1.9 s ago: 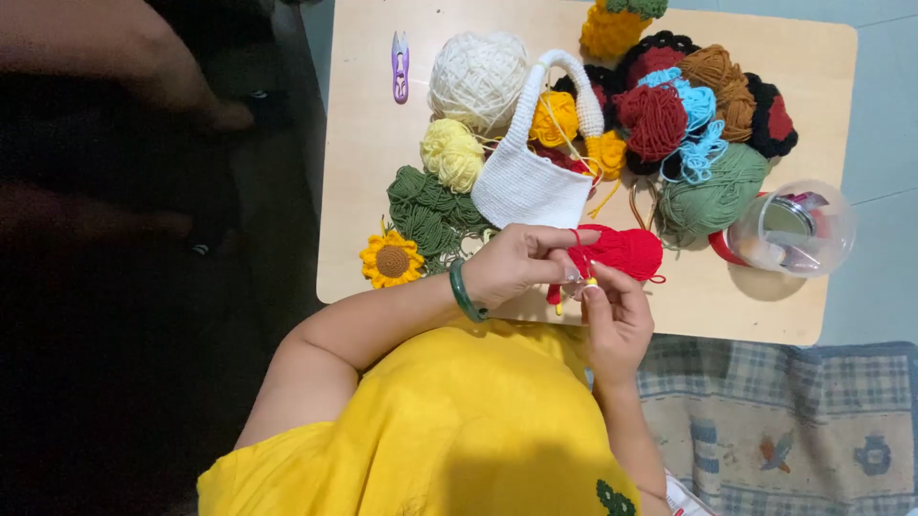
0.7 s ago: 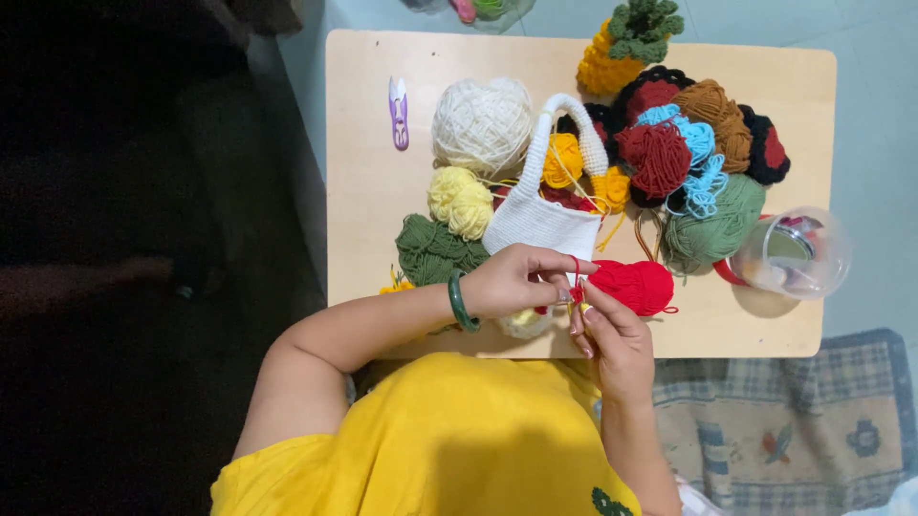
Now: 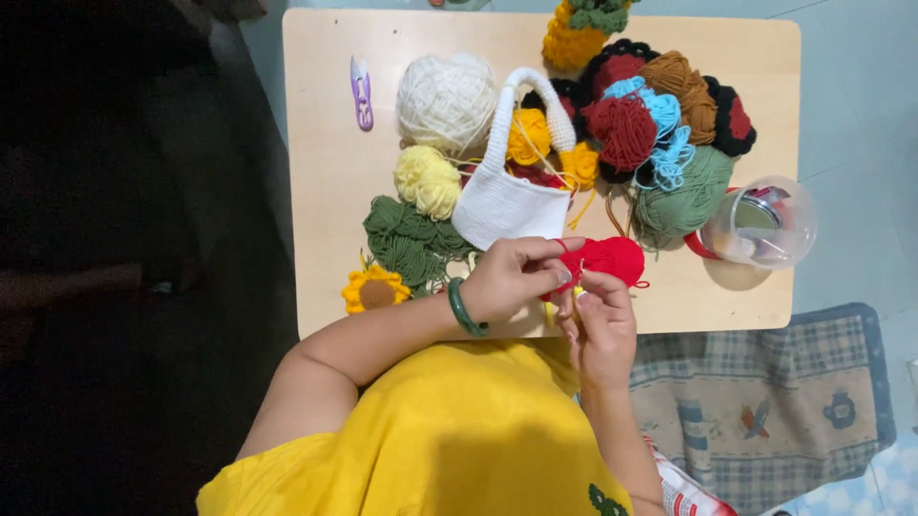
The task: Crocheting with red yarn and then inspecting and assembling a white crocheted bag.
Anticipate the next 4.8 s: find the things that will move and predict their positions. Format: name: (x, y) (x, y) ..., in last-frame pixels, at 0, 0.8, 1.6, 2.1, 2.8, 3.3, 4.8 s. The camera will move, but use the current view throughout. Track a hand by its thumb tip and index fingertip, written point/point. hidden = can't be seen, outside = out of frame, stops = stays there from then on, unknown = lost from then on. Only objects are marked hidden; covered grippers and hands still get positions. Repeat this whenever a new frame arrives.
left hand: (571, 292)/(584, 268) (545, 279)/(562, 245) (559, 286)/(578, 280) (547, 288)/(564, 249) (545, 289)/(563, 255) (556, 289)/(577, 271) (545, 299)/(572, 263)
right hand: (582, 294)/(586, 270) (569, 300)/(569, 288) (570, 299)/(566, 273) (567, 301)/(567, 283) (571, 310)/(567, 280) (571, 307)/(565, 282) (575, 311)/(572, 281)

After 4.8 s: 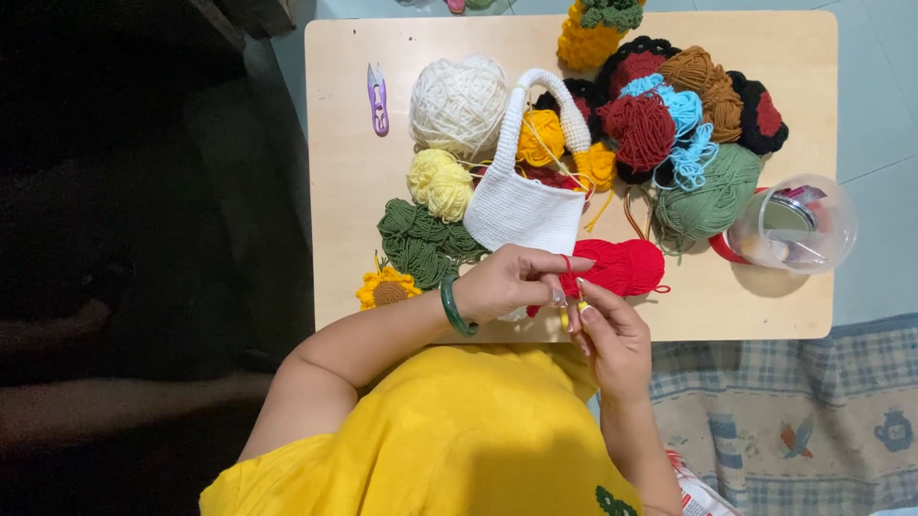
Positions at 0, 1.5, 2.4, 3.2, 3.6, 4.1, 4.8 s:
yellow-handled crochet hook: (582, 307) (574, 311) (613, 268) (592, 268) (574, 273) (565, 280) (572, 294)
small red crochet piece: (567, 291) (553, 286) (565, 250) (526, 215) (539, 241) (543, 250) (561, 263)
left hand: (555, 298)/(582, 262) (545, 287)/(570, 252) (560, 241)/(566, 248) (525, 219)/(526, 192) (535, 241)/(543, 218) (537, 239)/(544, 226) (557, 251)/(564, 247)
right hand: (586, 311)/(583, 280) (578, 314)/(574, 286) (616, 273)/(626, 230) (597, 274)/(587, 239) (576, 273)/(562, 236) (574, 284)/(557, 250) (578, 296)/(561, 263)

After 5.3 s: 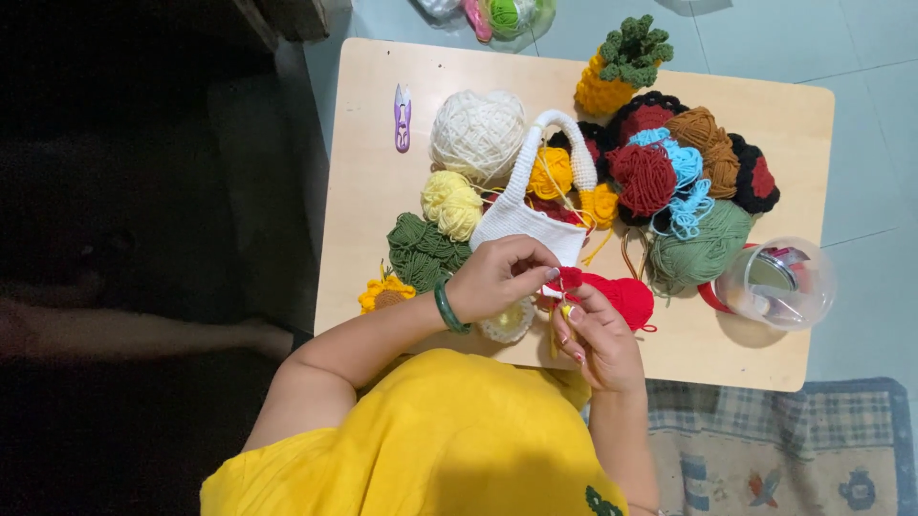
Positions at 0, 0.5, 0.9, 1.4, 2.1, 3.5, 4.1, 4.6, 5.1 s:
yellow-handled crochet hook: (565, 310) (566, 301) hidden hidden (578, 290) (597, 308) (595, 294) (601, 274) (555, 265)
small red crochet piece: (562, 278) (560, 276) (555, 278) (552, 295) (567, 284) (571, 293) (568, 290) (554, 261) (542, 267)
left hand: (549, 271)/(559, 263) (546, 276)/(560, 261) (563, 287)/(560, 265) (556, 279)/(556, 280) (562, 281)/(573, 271) (565, 292)/(579, 277) (558, 285)/(576, 259) (543, 268)/(558, 234) (530, 266)/(530, 257)
right hand: (571, 312)/(560, 281) (570, 303)/(564, 277) (566, 303)/(556, 280) (563, 311)/(550, 291) (569, 289)/(568, 284) (577, 295)/(579, 288) (590, 288)/(574, 280) (605, 288)/(610, 266) (559, 269)/(552, 249)

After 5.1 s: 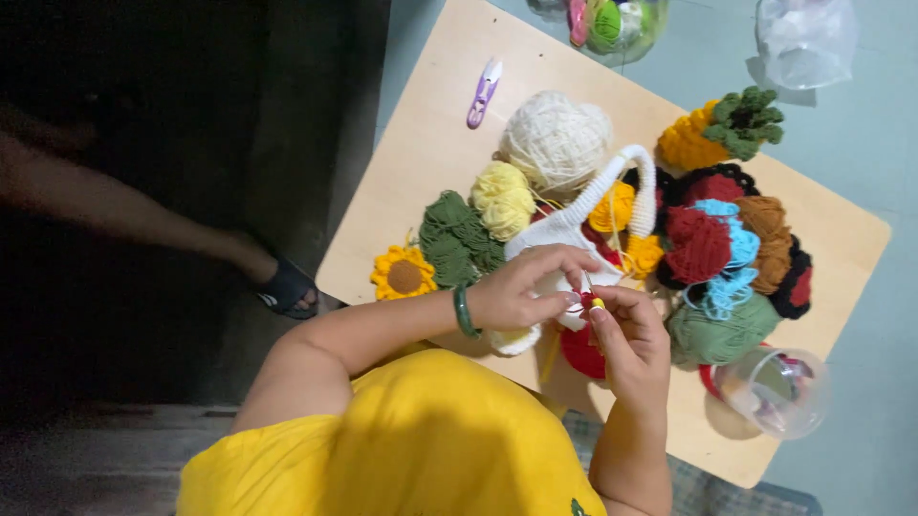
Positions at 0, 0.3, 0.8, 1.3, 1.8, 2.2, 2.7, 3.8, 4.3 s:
yellow-handled crochet hook: (597, 304) (579, 323) (566, 377) (579, 375) (592, 372) (596, 367) (596, 359) (587, 370) (586, 358)
small red crochet piece: (585, 302) (572, 315) (543, 370) (561, 355) (585, 358) (599, 352) (588, 344) (589, 354) (587, 344)
left hand: (576, 299)/(578, 290) (561, 312)/(570, 290) (539, 356)/(543, 343) (546, 329)/(572, 341) (584, 356)/(609, 342) (603, 351)/(619, 334) (583, 342)/(605, 314) (596, 353)/(609, 345) (590, 342)/(607, 324)
right hand: (599, 309)/(598, 288) (577, 327)/(579, 306) (567, 384)/(572, 361) (579, 384)/(586, 363) (589, 378)/(601, 352) (599, 378)/(612, 345) (592, 362)/(605, 353) (587, 378)/(598, 350) (584, 362)/(599, 343)

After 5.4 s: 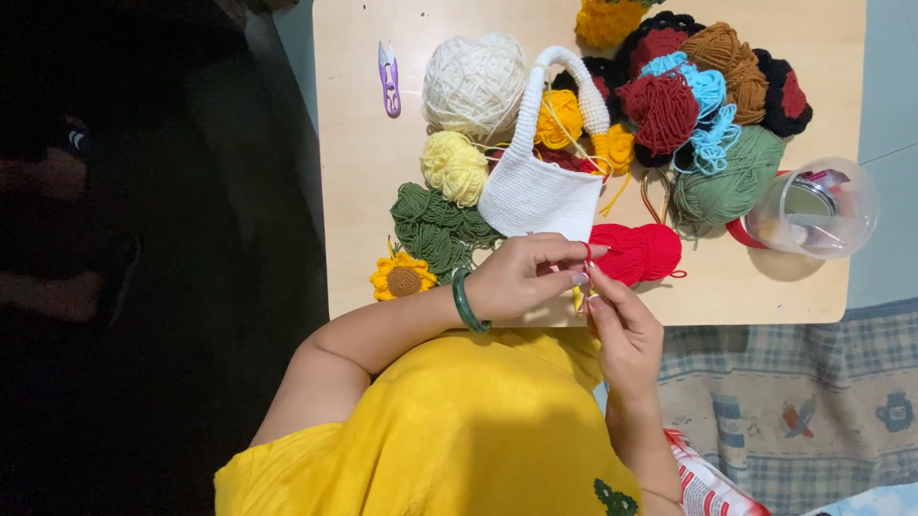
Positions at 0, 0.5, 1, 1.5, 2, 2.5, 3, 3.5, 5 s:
yellow-handled crochet hook: (592, 297) (593, 281) (597, 293) (596, 288) (623, 273) (627, 277) (606, 291) (595, 296) (599, 298)
small red crochet piece: (585, 282) (580, 274) (567, 277) (585, 272) (572, 289) (565, 260) (572, 257) (572, 267) (571, 271)
left hand: (583, 275)/(595, 259) (582, 273)/(597, 232) (572, 270)/(593, 241) (573, 272)/(592, 250) (569, 289)/(593, 267) (560, 268)/(577, 241) (570, 258)/(581, 243) (568, 265)/(581, 250) (572, 265)/(586, 258)
right hand: (597, 299)/(594, 269) (592, 288)/(597, 259) (599, 294)/(599, 277) (598, 291)/(602, 248) (626, 278)/(632, 241) (629, 280)/(635, 245) (608, 291)/(601, 255) (598, 300)/(587, 262) (604, 305)/(586, 269)

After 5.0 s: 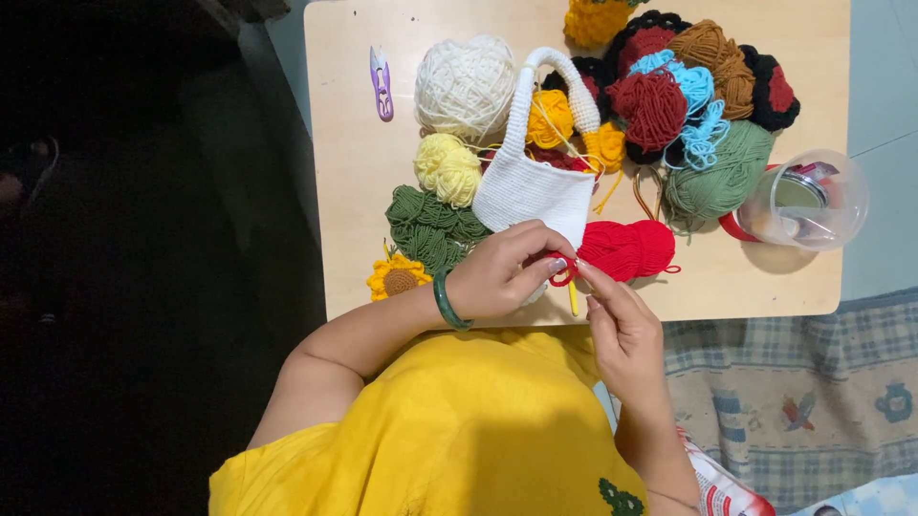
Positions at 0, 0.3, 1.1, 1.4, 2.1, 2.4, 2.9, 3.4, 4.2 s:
small red crochet piece: (564, 268) (562, 266) (562, 267) (566, 267) (573, 264) (575, 264) (564, 263) (576, 291) (574, 269)
left hand: (564, 261)/(577, 254) (557, 255)/(572, 248) (559, 268)/(577, 240) (562, 270)/(577, 246) (562, 274)/(575, 268) (563, 270)/(575, 266) (556, 264)/(561, 255) (550, 283)/(551, 273) (571, 277)/(588, 255)

